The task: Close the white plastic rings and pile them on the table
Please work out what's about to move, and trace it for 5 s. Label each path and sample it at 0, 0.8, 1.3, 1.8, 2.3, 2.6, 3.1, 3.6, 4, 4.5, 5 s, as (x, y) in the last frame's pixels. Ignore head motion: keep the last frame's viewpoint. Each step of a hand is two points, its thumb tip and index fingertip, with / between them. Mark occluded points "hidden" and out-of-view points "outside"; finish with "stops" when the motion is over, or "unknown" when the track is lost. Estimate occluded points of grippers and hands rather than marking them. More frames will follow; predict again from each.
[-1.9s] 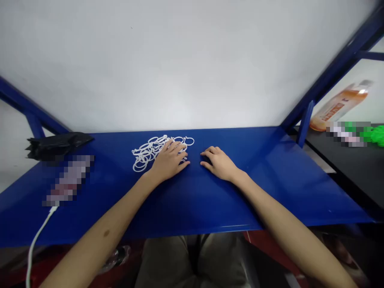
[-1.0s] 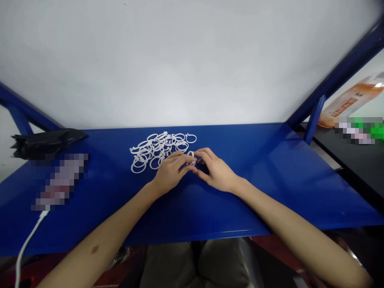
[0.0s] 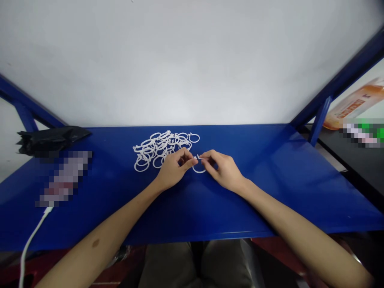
white plastic ring: (199, 166) (202, 170) (212, 163) (248, 146) stops
white plastic ring: hidden hidden hidden hidden (201, 160) (204, 160) (202, 170) (219, 148) (247, 142) stops
white plastic ring: (194, 138) (194, 138) (194, 138) (194, 138) (194, 138) (194, 138) (194, 138) (194, 138) (195, 138) (207, 147) (206, 161)
left hand: (198, 159)/(191, 162) (201, 162)/(194, 165) (199, 158)/(196, 155) (182, 140)/(186, 138) (204, 154)/(198, 156) (203, 153)/(197, 159) (204, 159)/(198, 158) (206, 156)/(203, 151) (201, 143)/(199, 140) (204, 154)/(204, 154) (203, 151)/(202, 148)
right hand: (203, 162)/(201, 160) (203, 163)/(204, 168) (214, 156)/(208, 158) (246, 137)/(246, 133) (200, 169)/(198, 155) (207, 155)/(206, 152) (202, 163)/(204, 166) (217, 147)/(212, 148) (251, 139)/(249, 138) (211, 146)/(210, 149) (208, 153)/(207, 153)

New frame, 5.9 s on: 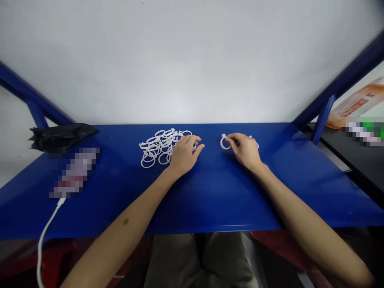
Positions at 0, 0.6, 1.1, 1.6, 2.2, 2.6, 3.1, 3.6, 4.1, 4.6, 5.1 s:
white plastic ring: (226, 142) (251, 137) stops
white plastic ring: hidden (196, 145) (206, 148) (206, 152) (213, 152) (212, 159) (220, 150) (244, 140) stops
white plastic ring: hidden (195, 148) (206, 151) (205, 151) (205, 151) (206, 151) (208, 152) (208, 152) (213, 154) (212, 163) (216, 158)
left hand: (202, 145)/(201, 142) (197, 150)/(195, 148) (204, 153)/(202, 152) (198, 147)/(200, 154) (206, 148)/(206, 143) (203, 150)/(206, 154) (207, 157)/(208, 152) (206, 157)/(205, 158) (212, 160)/(210, 158) (206, 153)/(207, 156) (206, 153)/(203, 143)
right hand: (228, 139)/(225, 139) (255, 135)/(254, 135) (219, 142)/(217, 139) (208, 153)/(209, 156) (214, 147)/(212, 147) (211, 153)/(210, 157) (221, 145)/(217, 145) (249, 135)/(249, 132) (214, 150)/(211, 152) (212, 156)/(209, 160) (215, 153)/(210, 155)

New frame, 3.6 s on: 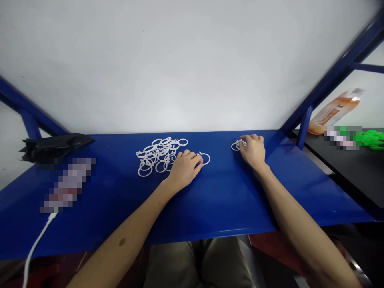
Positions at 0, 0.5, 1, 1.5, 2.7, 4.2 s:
white plastic ring: (205, 159) (208, 161) (208, 169) (211, 165) (237, 152) (237, 152)
white plastic ring: (182, 142) (182, 142) (182, 142) (182, 142) (206, 156) (238, 143)
left hand: (202, 164)/(201, 165) (208, 167)/(206, 164) (201, 160)/(203, 163) (202, 160)/(198, 150) (207, 165)/(208, 169) (183, 153)/(186, 152)
right hand: (241, 142)/(241, 139) (209, 157)/(207, 158) (208, 162)/(204, 167) (210, 160)/(205, 161) (209, 155)/(207, 157) (242, 138)/(241, 137)

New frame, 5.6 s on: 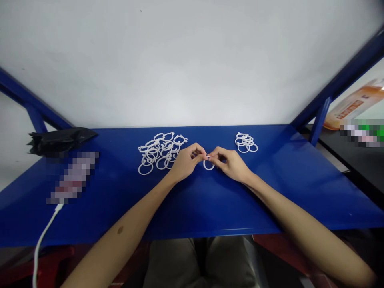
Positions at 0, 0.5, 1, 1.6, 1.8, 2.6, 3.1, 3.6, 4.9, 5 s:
white plastic ring: (209, 163) (210, 166) (236, 141) (234, 144) stops
white plastic ring: hidden hidden hidden (187, 144) (197, 144) (207, 163) (219, 150) (237, 139) (232, 138) (232, 138)
white plastic ring: hidden hidden hidden (192, 148) (192, 148) (193, 149) (193, 149) (194, 153) (210, 161) (210, 163)
left hand: (208, 153)/(205, 156) (208, 157)/(205, 161) (190, 149)/(187, 144) (193, 147)/(193, 149) (201, 149)/(202, 150) (207, 154)/(203, 156) (197, 149)/(195, 145) (199, 157)/(194, 158) (209, 152)/(209, 151) (210, 152)/(208, 156)
right hand: (210, 159)/(210, 161) (213, 160)/(209, 164) (239, 138)/(238, 138) (234, 137)/(231, 137) (212, 154)/(210, 148) (208, 158)/(207, 161) (221, 145)/(215, 144) (241, 135)/(239, 134) (210, 156)/(209, 159) (210, 157)/(208, 160)

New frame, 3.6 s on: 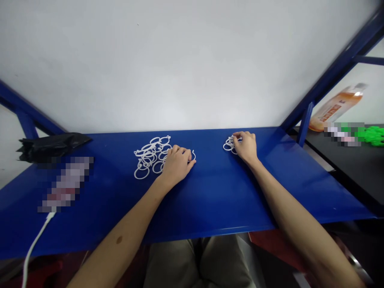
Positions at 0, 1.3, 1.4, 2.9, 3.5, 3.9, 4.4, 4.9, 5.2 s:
white plastic ring: (190, 156) (205, 163) (205, 164) (249, 143) (247, 143) (247, 143) (247, 143) (247, 143) hidden
white plastic ring: hidden hidden hidden hidden (183, 157) (196, 158) (201, 164) (209, 158) (243, 130)
left hand: (195, 159)/(190, 161) (204, 154)/(204, 153) (205, 154)/(203, 158) (180, 155)/(180, 152) (187, 148)/(186, 145) (196, 149)/(192, 148) (203, 154)/(199, 155) (204, 155)/(202, 155) (183, 155)/(183, 153)
right hand: (235, 137)/(233, 137) (205, 158)/(204, 161) (205, 159)/(204, 162) (250, 141)/(248, 141) (255, 138)/(254, 138) (216, 145)/(213, 141) (203, 160)/(202, 162) (208, 156)/(204, 156) (247, 127)/(243, 125)

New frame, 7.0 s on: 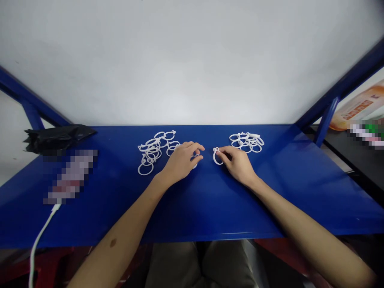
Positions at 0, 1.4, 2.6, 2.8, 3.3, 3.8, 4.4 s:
white plastic ring: (218, 157) (219, 161) (247, 133) stops
white plastic ring: hidden hidden (194, 158) (195, 159) (197, 163) (208, 158) (213, 171)
left hand: (202, 156)/(205, 152) (206, 152)/(204, 156) (198, 152)/(198, 153) (198, 154)/(197, 153) (198, 160)/(199, 160) (206, 154)/(203, 157) (209, 164)/(208, 165)
right hand: (217, 153)/(215, 156) (214, 159)/(208, 155) (251, 130)/(246, 133) (253, 129)/(247, 133) (228, 139)/(222, 138) (213, 156)/(209, 156) (213, 166)/(211, 170)

